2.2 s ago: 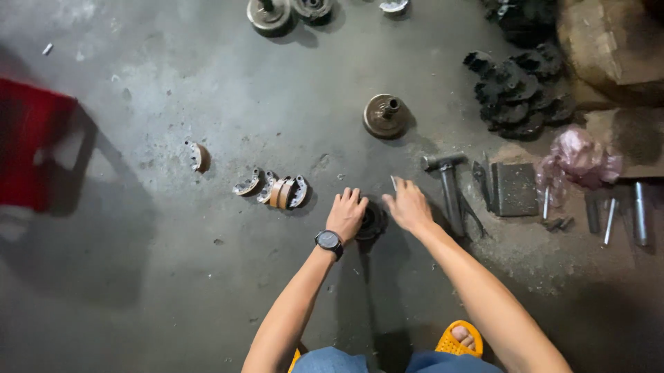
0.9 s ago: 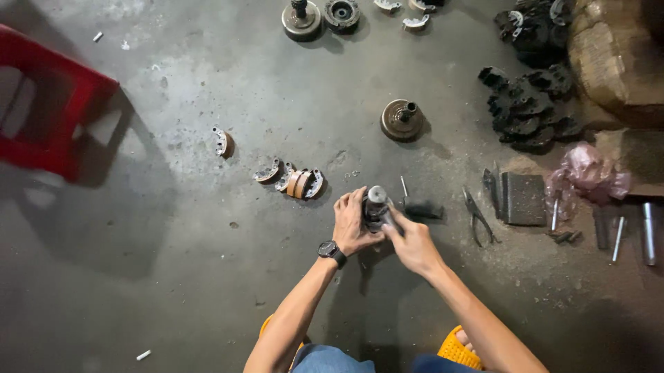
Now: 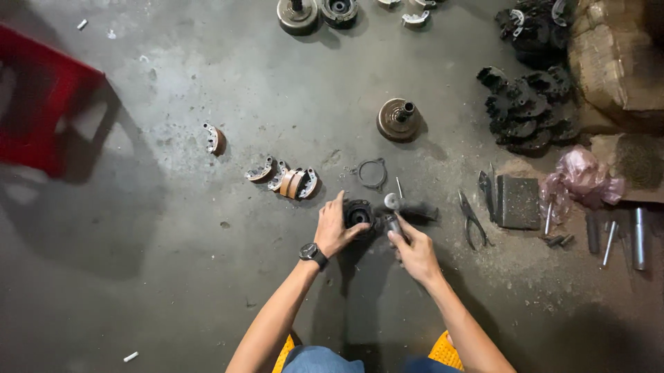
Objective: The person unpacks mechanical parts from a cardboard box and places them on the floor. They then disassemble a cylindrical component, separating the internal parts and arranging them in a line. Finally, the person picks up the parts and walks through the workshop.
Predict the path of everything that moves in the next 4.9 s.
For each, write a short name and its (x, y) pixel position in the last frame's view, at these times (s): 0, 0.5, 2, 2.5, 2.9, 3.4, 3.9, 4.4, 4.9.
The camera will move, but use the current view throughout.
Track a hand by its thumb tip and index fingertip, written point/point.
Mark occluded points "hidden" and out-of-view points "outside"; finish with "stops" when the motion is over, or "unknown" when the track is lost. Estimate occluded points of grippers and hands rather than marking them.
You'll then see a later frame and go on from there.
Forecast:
metal hammer: (392, 214) (380, 221) (397, 216) (384, 211) (382, 214) (390, 216) (397, 209) (380, 215) (371, 218)
dark metal ring with tabs: hidden hidden hidden hidden hidden (357, 215) (366, 162) stops
left hand: (368, 229)/(340, 187) (372, 240)/(351, 191) (351, 169)/(349, 162) (369, 238)/(349, 190) (376, 241)/(357, 190) (367, 228)/(343, 188) (358, 172)/(353, 164) (366, 241)/(344, 196) (374, 238)/(350, 188)
right hand: (390, 236)/(393, 214) (379, 237)/(384, 214) (393, 237)/(396, 214) (382, 230)/(385, 207) (383, 234)/(389, 212) (390, 235)/(393, 211) (393, 230)/(398, 207) (380, 236)/(384, 214) (376, 233)/(381, 211)

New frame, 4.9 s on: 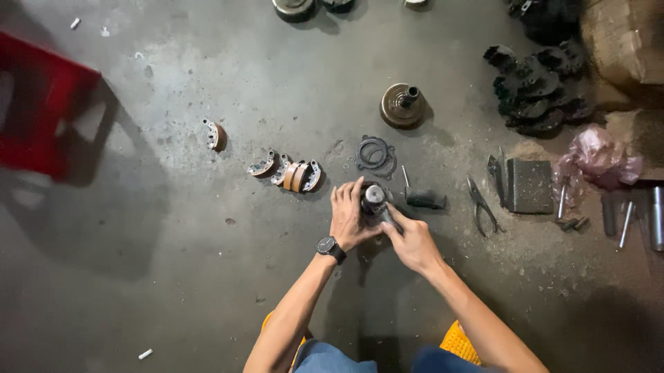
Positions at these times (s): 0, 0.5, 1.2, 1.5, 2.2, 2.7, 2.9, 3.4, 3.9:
metal hammer: (381, 207) (386, 208) (387, 210) (378, 210) (412, 189) (450, 164) (458, 160) (458, 168) (458, 168)
round black clutch hub: (371, 205) (368, 207) (366, 211) (365, 210) (370, 208) (376, 208) (376, 208) (371, 220) (376, 222)
left hand: (384, 227)/(358, 178) (379, 229)/(358, 181) (371, 235)/(351, 188) (378, 229)/(353, 185) (379, 234)/(354, 182) (379, 225)/(365, 183) (366, 215)/(357, 184) (358, 206)/(360, 197) (366, 218)/(364, 211)
right hand: (386, 223)/(391, 200) (388, 225)/(393, 202) (389, 229)/(393, 206) (382, 223)/(387, 200) (409, 210)/(414, 186) (446, 178)/(456, 158) (442, 178)/(448, 162) (374, 218)/(380, 222) (380, 208)/(377, 204)

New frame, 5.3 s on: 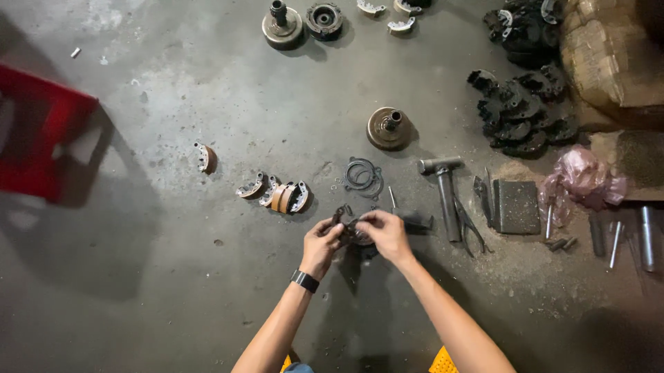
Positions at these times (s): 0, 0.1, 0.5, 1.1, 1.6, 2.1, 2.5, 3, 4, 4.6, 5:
worn black clutch shoe: (337, 220) (333, 221) (334, 221) (330, 220) (334, 228) (335, 231) (331, 231) (315, 231) (300, 243) stops
worn black clutch shoe: hidden hidden (383, 220) (383, 220) (383, 220) (383, 220) (383, 220) (374, 225) (356, 233) (328, 224) hidden
thin metal pick: hidden hidden hidden hidden (370, 226) (392, 237) hidden hidden hidden hidden hidden
left hand: (340, 227)/(340, 219) (335, 229)/(334, 221) (328, 229)/(328, 217) (325, 229)/(329, 218) (337, 228)/(343, 211) (337, 233)/(341, 218) (333, 240)/(336, 226) (314, 237)/(312, 225) (354, 235)/(357, 228) (333, 227)/(324, 224) (353, 233)/(352, 220)
right hand: (356, 230)/(353, 224) (364, 215)/(367, 210) (445, 190)/(446, 188) (462, 201)/(468, 205) (385, 222)/(379, 221) (360, 236)/(361, 231) (340, 262)/(359, 252) (378, 225)/(381, 216) (371, 228)/(376, 225) (367, 230)/(371, 224) (370, 223)/(368, 212)

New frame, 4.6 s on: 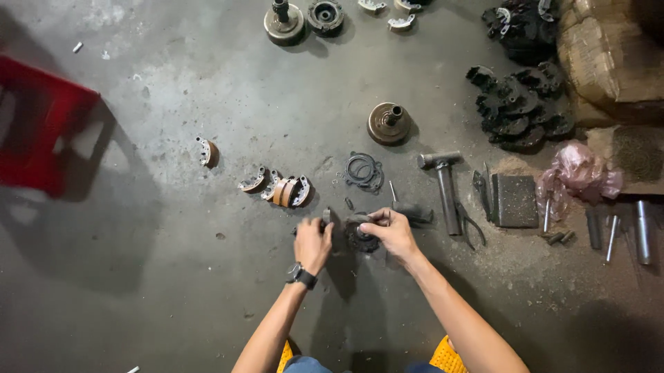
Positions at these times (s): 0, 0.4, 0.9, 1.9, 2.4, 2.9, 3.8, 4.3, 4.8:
worn black clutch shoe: (327, 219) hidden hidden hidden (332, 227) (332, 227) (354, 225) (336, 216) (344, 234)
worn black clutch shoe: (359, 219) (356, 214) (330, 216) (336, 227) (335, 255) (337, 270) stops
thin metal pick: hidden hidden hidden (382, 243) (427, 215) (414, 232) hidden hidden (397, 238)
left hand: (332, 221)/(323, 219) (352, 227)/(351, 215) (333, 218)/(335, 204) (340, 235)/(339, 221) (331, 258)/(326, 243) (313, 234)/(319, 208) (348, 231)/(353, 223) (333, 218)/(340, 203) (345, 246)/(347, 231)
right hand: (366, 225)/(370, 218) (369, 217)/(367, 207) (389, 206)/(396, 203) (345, 260)/(359, 251) (393, 206)/(386, 201) (367, 222)/(367, 216) (364, 213)/(359, 210) (361, 222)/(357, 214) (344, 259)/(359, 247)

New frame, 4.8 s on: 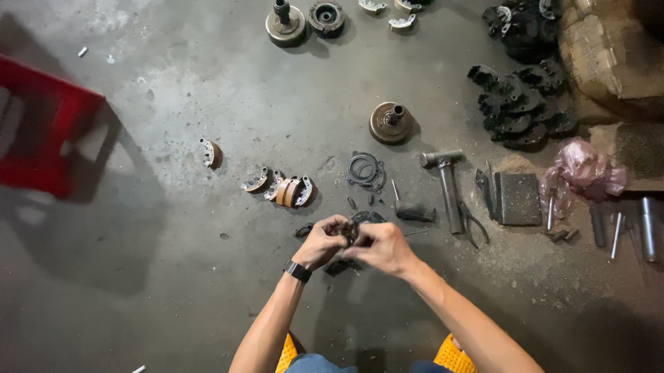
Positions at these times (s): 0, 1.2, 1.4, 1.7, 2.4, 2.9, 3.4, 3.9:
worn black clutch shoe: (304, 230) (304, 230) (304, 230) (305, 219) (306, 208) (308, 215) (388, 183) (481, 146)
worn black clutch shoe: (347, 231) (284, 236) (287, 234) (296, 227) (305, 216) (312, 222) (368, 200) (431, 176)
worn black clutch shoe: (341, 266) (332, 265) (333, 254) (360, 226) (377, 215) (342, 217) (389, 191) (438, 163)
left hand: (347, 243)/(350, 228) (291, 239)/(286, 228) (291, 237)/(287, 225) (302, 233)/(298, 219) (315, 220)/(313, 209) (316, 231)/(307, 204) (298, 237)/(288, 216) (342, 207)/(338, 191)
right hand: (347, 256)/(362, 243) (336, 270)/(329, 249) (344, 262)/(340, 248) (367, 222)/(355, 219) (378, 214)/(373, 207) (339, 225)/(340, 210) (316, 225)/(313, 217) (420, 170)/(421, 164)

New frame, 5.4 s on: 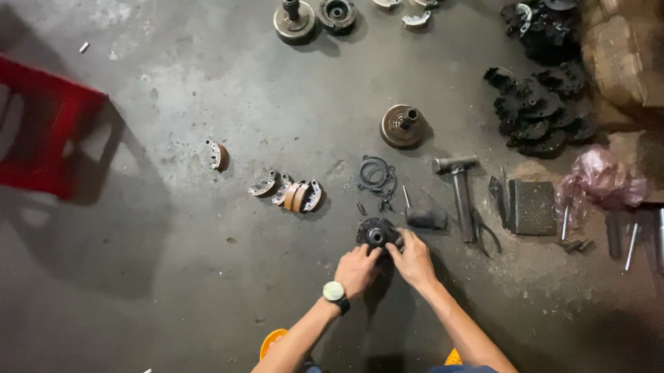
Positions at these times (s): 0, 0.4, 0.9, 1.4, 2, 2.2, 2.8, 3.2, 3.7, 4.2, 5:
silver clutch shoe with tan lining: (217, 155) (217, 155) (217, 155) (217, 155) (217, 155) (216, 150) (273, 183) (302, 176) (290, 187) (292, 208) (296, 247)
silver clutch shoe with tan lining: (264, 185) (264, 185) (264, 185) (264, 185) (264, 185) (264, 185) (292, 184) (310, 183) (303, 184) (304, 203) (304, 239)
bunch of tan-lined silver clutch shoes: (298, 195) (298, 195) (298, 195) (298, 195) (298, 195) (298, 195) (295, 199) (306, 208) (323, 204) (306, 208) (314, 229)
left hand: (374, 265)/(374, 253) (357, 263)/(358, 241) (345, 249)/(344, 232) (337, 243)/(334, 228) (264, 184)/(247, 169) (232, 161)/(211, 147) (276, 204)/(269, 184) (301, 184)/(296, 172) (311, 204)/(304, 193) (279, 206)/(303, 188) (282, 226)/(305, 215)
right hand: (388, 245)/(396, 231) (393, 198)/(396, 195) (378, 170)/(385, 153) (383, 174)/(389, 165) (389, 175)/(391, 162) (379, 175)/(384, 157) (315, 214)/(296, 197) (326, 223)/(314, 200) (327, 223)/(331, 198) (300, 230)/(312, 195) (387, 178)/(397, 181)

